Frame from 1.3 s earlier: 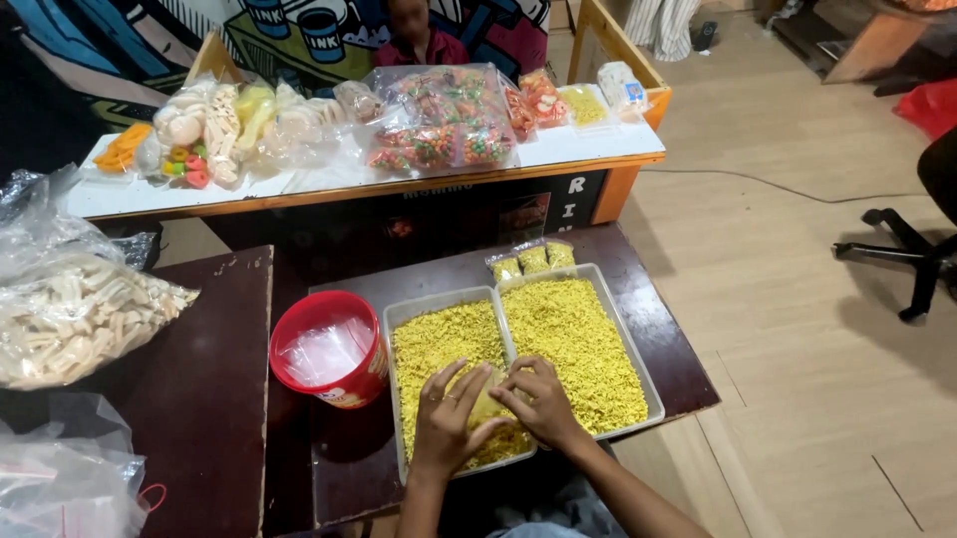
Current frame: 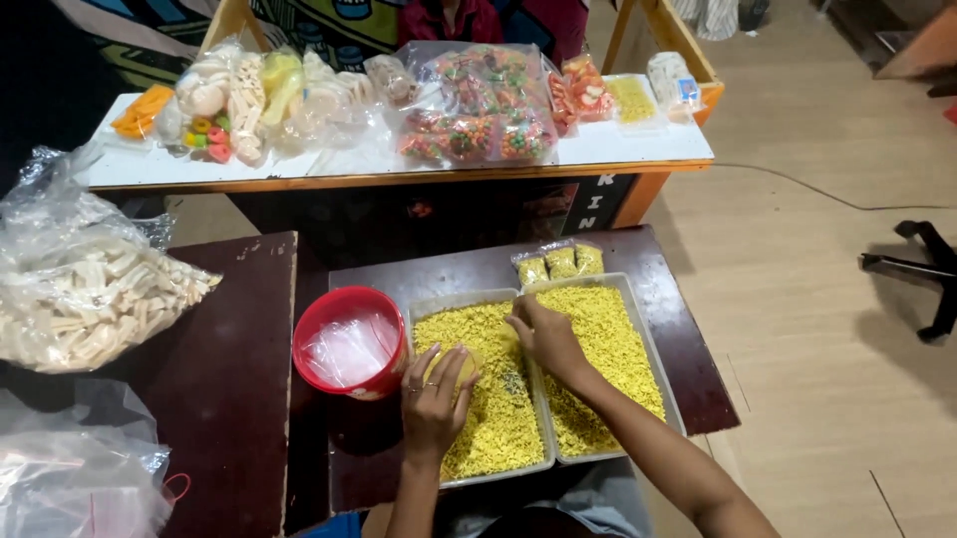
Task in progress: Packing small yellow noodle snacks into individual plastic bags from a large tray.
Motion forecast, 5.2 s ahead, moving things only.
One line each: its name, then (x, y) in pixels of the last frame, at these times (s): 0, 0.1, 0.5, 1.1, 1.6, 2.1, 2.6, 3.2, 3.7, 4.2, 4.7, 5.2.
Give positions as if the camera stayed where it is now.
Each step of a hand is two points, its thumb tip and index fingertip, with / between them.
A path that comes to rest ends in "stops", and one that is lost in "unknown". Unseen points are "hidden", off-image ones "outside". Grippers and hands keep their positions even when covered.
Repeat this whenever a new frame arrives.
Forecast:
small clear plastic bag: (455, 369) (454, 366) (455, 364) (462, 372) (485, 371) (445, 371) (448, 374) (451, 377) (490, 372) (495, 369) (446, 377) (450, 382)
small clear plastic scoop: (516, 342) (510, 346) (493, 367) (501, 350) (507, 342) (508, 333) (492, 356) (496, 373) (514, 341) (512, 338) (504, 353) (492, 374)
left hand: (473, 376)/(463, 350) (475, 374)/(465, 350) (473, 373)/(464, 348) (484, 388)/(465, 355) (503, 374)/(488, 345) (464, 381)/(447, 350) (469, 384)/(454, 353) (472, 389)/(459, 356) (510, 373)/(493, 343) (512, 368)/(493, 345) (465, 390)/(455, 358) (472, 393)/(458, 357)
right hand: (509, 322)/(513, 321) (503, 330)/(507, 328) (484, 351)/(486, 354) (510, 315)/(510, 318) (519, 310)/(523, 307) (504, 313)/(508, 313) (483, 343)/(487, 342) (492, 344)/(493, 351) (530, 301)/(528, 303) (525, 306)/(525, 302) (497, 325)/(499, 323) (481, 356)/(485, 363)

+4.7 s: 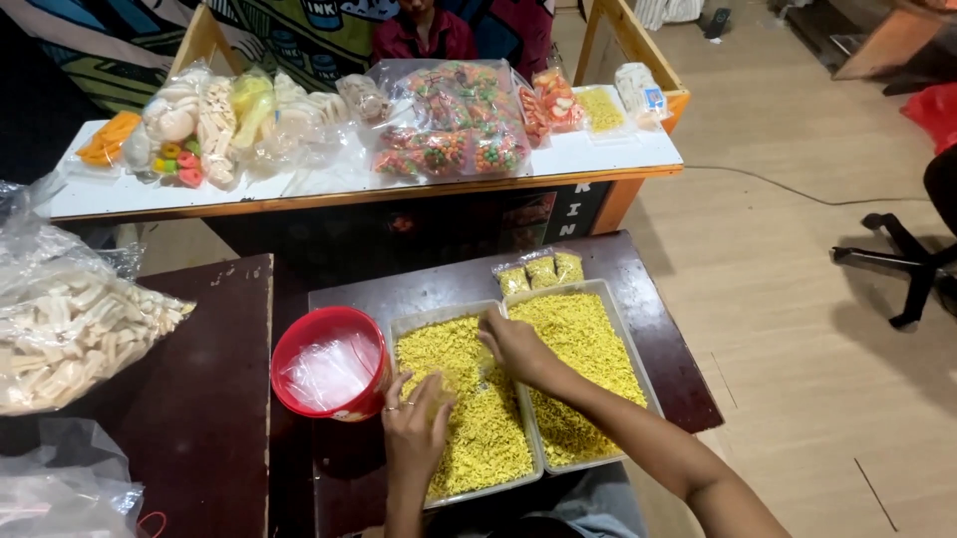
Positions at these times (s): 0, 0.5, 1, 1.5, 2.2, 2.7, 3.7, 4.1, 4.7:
small clear plastic bag: (431, 393) (435, 399) (431, 396) (466, 387) (478, 379) (478, 383) (434, 387) (442, 396) (442, 397)
small clear plastic scoop: (487, 366) (477, 387) (478, 390) (493, 361) (494, 344) (502, 337) (493, 367) (478, 373) (477, 396)
left hand: (451, 406)/(439, 373) (458, 408)/(442, 373) (454, 406)/(436, 375) (485, 399)/(470, 368) (491, 384)/(477, 358) (491, 386)/(476, 360) (449, 397)/(434, 366) (465, 407)/(451, 373) (463, 406)/(445, 372)
right hand: (479, 338)/(482, 336) (465, 370)/(469, 376) (467, 364)/(468, 371) (500, 319)/(497, 319) (512, 314)/(507, 310) (515, 310)/(518, 300) (484, 339)/(486, 337) (471, 362)/(470, 357) (470, 379)/(471, 386)

